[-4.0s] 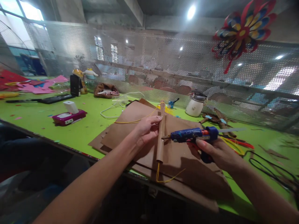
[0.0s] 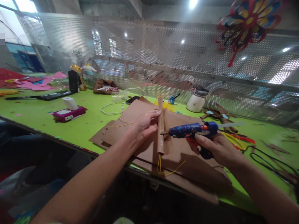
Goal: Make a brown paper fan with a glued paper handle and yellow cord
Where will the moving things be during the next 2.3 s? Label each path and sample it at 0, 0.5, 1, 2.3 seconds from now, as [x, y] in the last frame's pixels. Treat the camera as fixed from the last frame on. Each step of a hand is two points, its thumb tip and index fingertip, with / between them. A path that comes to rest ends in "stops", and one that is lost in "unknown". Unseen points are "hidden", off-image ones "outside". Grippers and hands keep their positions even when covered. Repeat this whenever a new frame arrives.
blue hot glue gun: [196, 131] [195, 139] [196, 128] [195, 134]
right hand: [195, 137]/[195, 150] [196, 148]/[197, 159] [194, 135]/[194, 146] [196, 141]/[195, 153]

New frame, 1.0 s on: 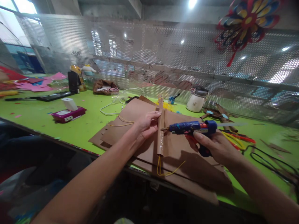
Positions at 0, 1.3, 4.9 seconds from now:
blue hot glue gun: [195, 128] [195, 134] [197, 140]
right hand: [194, 135]/[193, 146] [195, 141]/[195, 153] [198, 148]/[193, 154]

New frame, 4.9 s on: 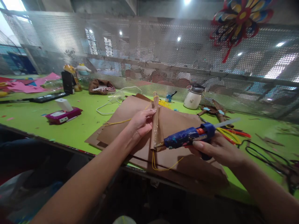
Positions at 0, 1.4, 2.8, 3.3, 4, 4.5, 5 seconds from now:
blue hot glue gun: [192, 136] [192, 129] [200, 115] [192, 116] [192, 123] stops
rolled brown paper handle with yellow cord: [155, 123] [155, 124] hidden hidden [157, 123] [156, 118] [156, 116]
right hand: [193, 144]/[189, 151] [191, 138]/[187, 141] [196, 116]/[198, 117] [191, 118]/[195, 117] [167, 122]/[170, 128] [156, 134]/[160, 126] [163, 133]/[163, 128]

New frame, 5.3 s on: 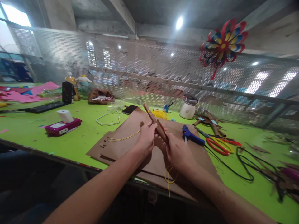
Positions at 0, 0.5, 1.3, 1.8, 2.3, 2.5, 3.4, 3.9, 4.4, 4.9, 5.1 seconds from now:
rolled brown paper handle with yellow cord: [158, 127] [158, 127] [164, 122] [164, 122] [162, 121] [160, 121] [161, 122] [161, 119] [161, 119] [166, 121] [165, 122]
left hand: [159, 125]/[160, 123] [159, 125]/[161, 122] [162, 118]/[166, 116] [161, 117]/[164, 116] [161, 116]/[162, 115] [159, 114]/[160, 113] [162, 117]/[162, 117] [164, 120]/[164, 116] [164, 119]/[166, 118] [169, 123]/[170, 121] [169, 122]/[169, 121]
right hand: [167, 143]/[165, 139] [166, 145]/[162, 130] [170, 138]/[167, 129] [171, 139]/[166, 129] [170, 140]/[165, 132] [171, 141]/[166, 138] [168, 138]/[168, 144] [172, 139]/[171, 139] [170, 139]/[168, 140] [168, 134]/[165, 141] [168, 135]/[167, 144]

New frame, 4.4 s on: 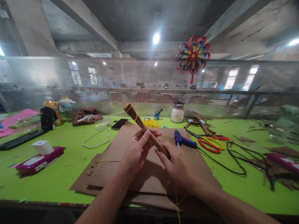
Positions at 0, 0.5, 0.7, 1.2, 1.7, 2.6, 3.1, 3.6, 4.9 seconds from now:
rolled brown paper handle with yellow cord: [149, 133] [153, 135] [153, 136] [151, 138] [149, 137] [146, 138] [155, 138] [150, 137] [148, 136]
left hand: [151, 133]/[153, 132] [156, 137]/[157, 134] [155, 136]/[156, 134] [150, 130]/[151, 132] [147, 130]/[148, 130] [142, 128]/[144, 128] [158, 137]/[156, 137] [153, 135]/[151, 134] [146, 131]/[150, 130]
right hand: [160, 152]/[159, 154] [156, 149]/[155, 156] [157, 149]/[158, 158] [157, 155]/[159, 162] [156, 154]/[159, 163] [154, 158]/[157, 166] [154, 155]/[153, 160] [153, 153]/[155, 158] [153, 157]/[152, 159]

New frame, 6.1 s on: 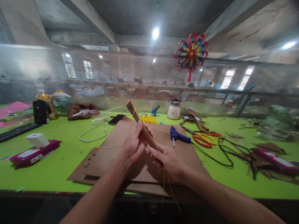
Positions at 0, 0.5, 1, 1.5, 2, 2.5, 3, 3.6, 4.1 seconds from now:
rolled brown paper handle with yellow cord: [145, 131] [136, 134] [148, 137] [145, 134] [144, 135] [143, 134] [143, 136] [151, 131] [148, 137]
left hand: [142, 124]/[146, 127] [129, 121]/[131, 123] [146, 126]/[150, 130] [141, 125]/[145, 128] [141, 125]/[146, 129] [143, 125]/[145, 130] [141, 125]/[144, 129] [152, 130]/[154, 131] [146, 128]/[148, 128]
right hand: [149, 150]/[150, 155] [152, 164]/[155, 168] [146, 152]/[146, 156] [150, 149]/[145, 145] [147, 152]/[145, 146] [148, 151]/[146, 153] [146, 154]/[147, 157] [152, 146]/[151, 150] [164, 131]/[163, 137]

